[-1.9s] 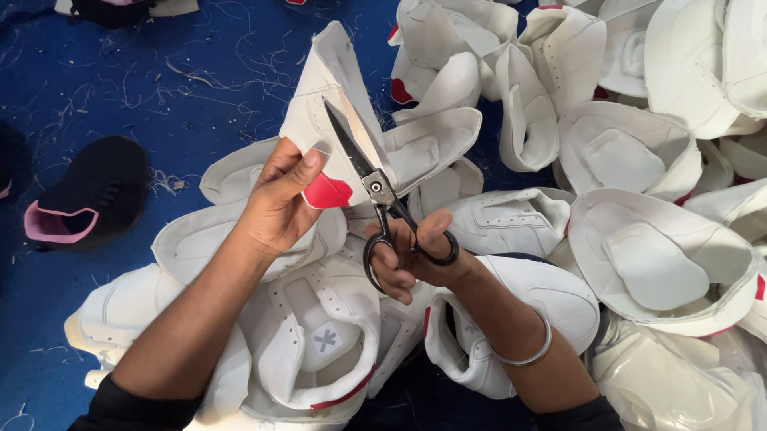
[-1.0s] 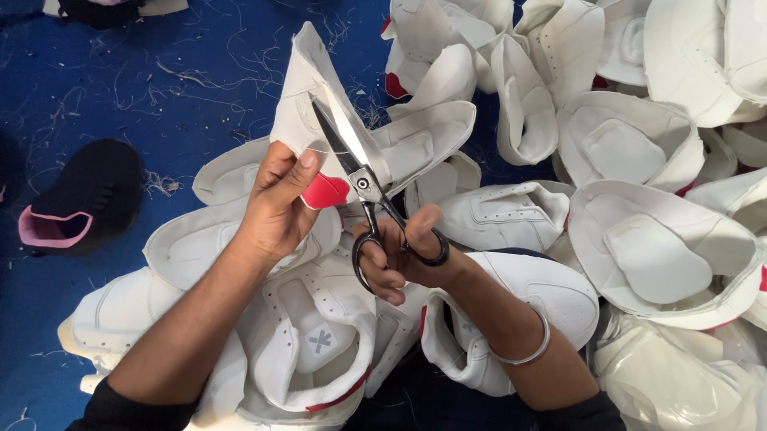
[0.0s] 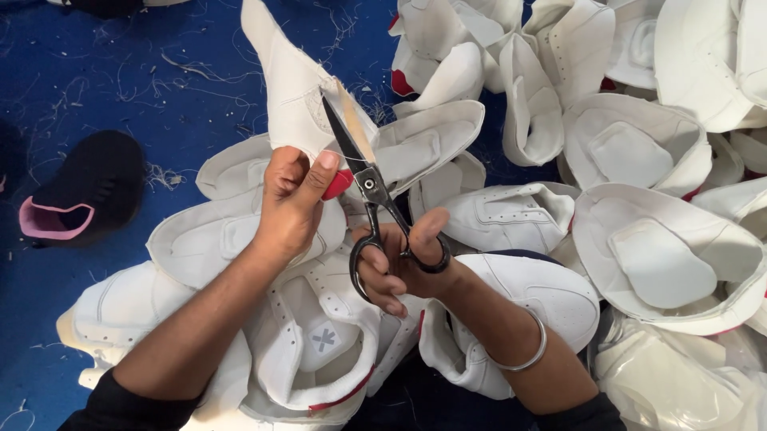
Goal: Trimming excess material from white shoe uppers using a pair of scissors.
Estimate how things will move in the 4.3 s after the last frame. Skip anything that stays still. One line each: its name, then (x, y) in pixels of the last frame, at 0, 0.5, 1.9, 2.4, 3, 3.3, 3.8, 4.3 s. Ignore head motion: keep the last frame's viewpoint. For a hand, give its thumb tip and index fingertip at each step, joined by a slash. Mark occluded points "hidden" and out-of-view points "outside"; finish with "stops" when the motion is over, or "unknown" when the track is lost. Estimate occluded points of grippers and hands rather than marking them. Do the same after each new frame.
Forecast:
black-handled scissors: (368, 183) (430, 135) (373, 163) (370, 164) (379, 159) (371, 165) (378, 155) (379, 157)
white shoe upper with red heel tab: (309, 105) (360, 137) (297, 99) (290, 96) (299, 98) (289, 97) (305, 105) (298, 100)
left hand: (326, 158)/(332, 148) (358, 186)/(367, 175) (294, 132)/(308, 130) (288, 128)/(302, 124) (303, 138)/(311, 141) (294, 132)/(306, 127) (313, 142)/(322, 145) (303, 135)/(310, 141)
right hand: (444, 213)/(387, 265) (481, 195)/(427, 228) (386, 196)/(418, 194) (366, 205)/(416, 199) (375, 200)/(414, 205) (360, 212)/(413, 202) (376, 194)/(420, 198) (367, 198)/(418, 195)

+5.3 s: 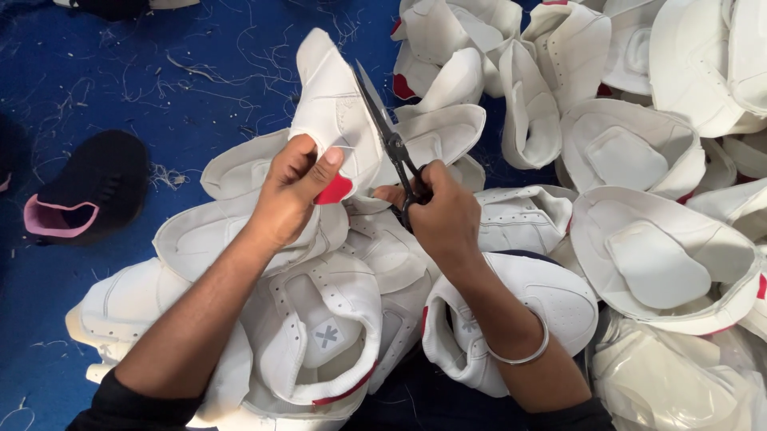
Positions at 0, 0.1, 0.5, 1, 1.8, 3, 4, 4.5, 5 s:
black-handled scissors: (394, 146) (393, 146) (390, 153) (396, 152) (404, 142) (399, 144) (405, 145) (388, 156) (377, 162)
white shoe upper with red heel tab: (336, 117) (329, 115) (313, 106) (315, 108) (305, 115) (313, 117) (308, 112) stops
left hand: (335, 153)/(335, 162) (325, 148)/(335, 149) (311, 135)/(318, 143) (322, 144)/(324, 152) (299, 143)/(304, 143) (310, 151)/(318, 138) (309, 150)/(313, 143) (314, 147)/(315, 150) (327, 148)/(312, 166)
right hand: (376, 194)/(424, 195) (375, 194)/(421, 196) (374, 196)/(424, 190) (379, 191)/(431, 192) (391, 184)/(443, 168) (381, 190)/(429, 176) (391, 184)/(434, 194) (376, 192)/(428, 189) (364, 203)/(410, 204)

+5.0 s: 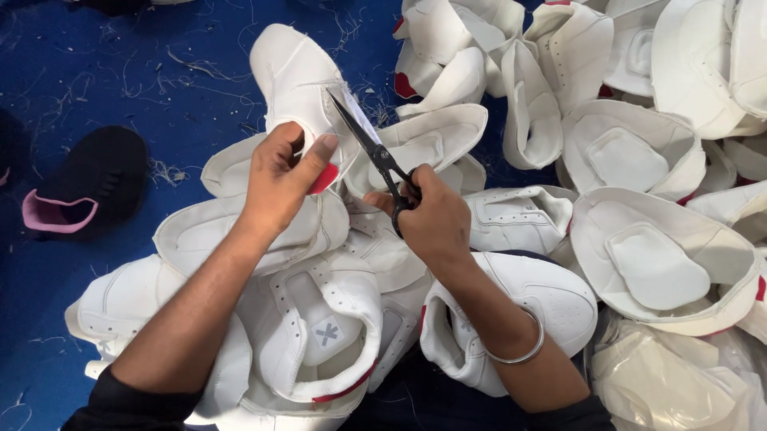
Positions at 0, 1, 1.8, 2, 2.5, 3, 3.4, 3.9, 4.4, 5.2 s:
black-handled scissors: (380, 157) (383, 153) (386, 153) (387, 147) (382, 158) (391, 155) (386, 154) (379, 157) (377, 159) (395, 148)
white shoe upper with red heel tab: (307, 105) (326, 112) (321, 109) (313, 99) (316, 103) (308, 110) (304, 104) (294, 99) (307, 107) (337, 115)
left hand: (330, 142)/(314, 160) (340, 150)/(311, 167) (332, 144)/(317, 164) (330, 144)/(331, 144) (324, 141)/(326, 141) (302, 128)/(310, 112) (298, 130)/(307, 100) (293, 128)/(298, 102) (300, 132)/(307, 105) (329, 148)/(339, 124)
right hand: (366, 199)/(412, 200) (393, 193)/(386, 216) (372, 196)/(415, 203) (385, 194)/(409, 203) (369, 198)/(418, 200) (364, 204)/(418, 192) (369, 198)/(419, 194) (381, 202)/(413, 197) (387, 208)/(398, 211) (388, 193)/(407, 203)

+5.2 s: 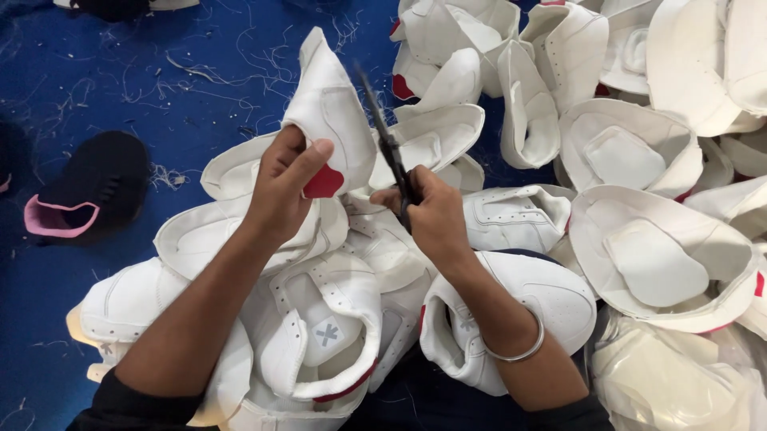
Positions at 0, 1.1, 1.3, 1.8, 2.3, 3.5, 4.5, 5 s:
black-handled scissors: (389, 146) (375, 161) (368, 166) (382, 154) (421, 141) (359, 164) (505, 113) (487, 115)
white shoe upper with red heel tab: (331, 115) (300, 106) (291, 99) (301, 112) (346, 131) (298, 103) (394, 105) (344, 118)
left hand: (323, 148)/(333, 124) (303, 149)/(309, 114) (288, 147)/(297, 119) (299, 153)/(309, 126) (328, 154)/(326, 165) (319, 140)/(294, 108) (354, 194)/(363, 169) (268, 113)/(289, 136)
right hand: (384, 191)/(403, 201) (367, 202)/(417, 195) (367, 203)/(414, 197) (374, 189)/(417, 198) (383, 198)/(402, 179) (382, 207)/(400, 199) (434, 156)/(435, 135) (436, 150)/(437, 155)

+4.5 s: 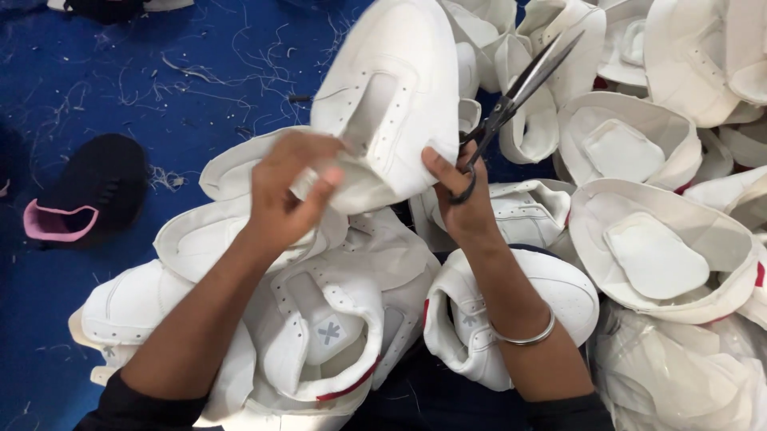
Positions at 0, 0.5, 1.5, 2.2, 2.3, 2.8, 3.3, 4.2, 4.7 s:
black-handled scissors: (503, 108) (484, 110) (728, 167) (514, 93) (509, 93) (433, 120) (543, 113) (442, 112) (389, 158)
white shoe upper with red heel tab: (389, 102) (340, 117) outside stops
white shoe upper with red heel tab: (411, 141) (411, 141) (411, 141) (397, 121) (385, 133) (339, 118) (415, 120) (284, 34) (290, 36)
left hand: (351, 193)/(360, 167) (264, 113)/(286, 136) (324, 150)/(322, 136) (329, 175)/(337, 161) (305, 152)/(312, 152) (240, 171)/(278, 134) (323, 137)/(301, 97) (279, 124)/(265, 108) (281, 121)/(267, 108)
right hand: (432, 153)/(433, 132) (434, 147)/(435, 152) (726, 162)/(740, 118) (472, 131)/(456, 148) (470, 130)/(451, 149) (399, 179)/(397, 173) (462, 143)/(480, 143) (447, 144)/(421, 172) (456, 182)/(398, 240)

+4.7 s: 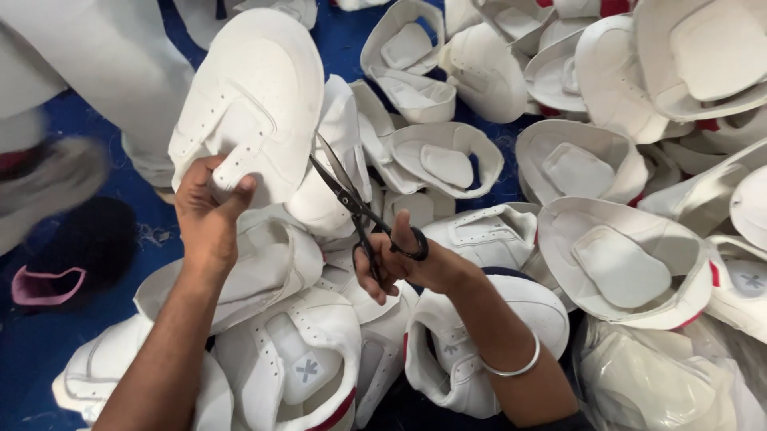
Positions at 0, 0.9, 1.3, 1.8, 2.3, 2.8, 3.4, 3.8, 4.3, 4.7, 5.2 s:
black-handled scissors: (352, 201) (387, 182) (431, 165) (447, 164) (342, 198) (343, 201) (442, 167) (431, 188) (404, 179) (335, 205) (330, 212)
white shoe upper with red heel tab: (249, 110) (268, 197) (350, 205) (352, 159) (240, 123) (248, 131) (340, 147) (333, 175) (330, 168) (261, 149) (259, 151)
left hand: (254, 177)/(241, 166) (227, 238)/(225, 223) (307, 233)/(318, 223) (324, 228)/(328, 199) (247, 188)/(242, 159) (254, 188)/(247, 161) (308, 212)/(264, 149) (300, 207)/(300, 199) (296, 201)/(292, 201) (256, 184)/(253, 182) (258, 188)/(259, 186)
right hand: (412, 217)/(370, 275) (399, 196)/(370, 231) (395, 232)/(382, 212) (392, 216)/(386, 195) (347, 240)/(380, 231) (354, 235)/(382, 236) (367, 218)/(373, 204) (355, 233)/(357, 202) (363, 220)/(377, 206) (348, 243)/(379, 221) (339, 256)/(376, 231)

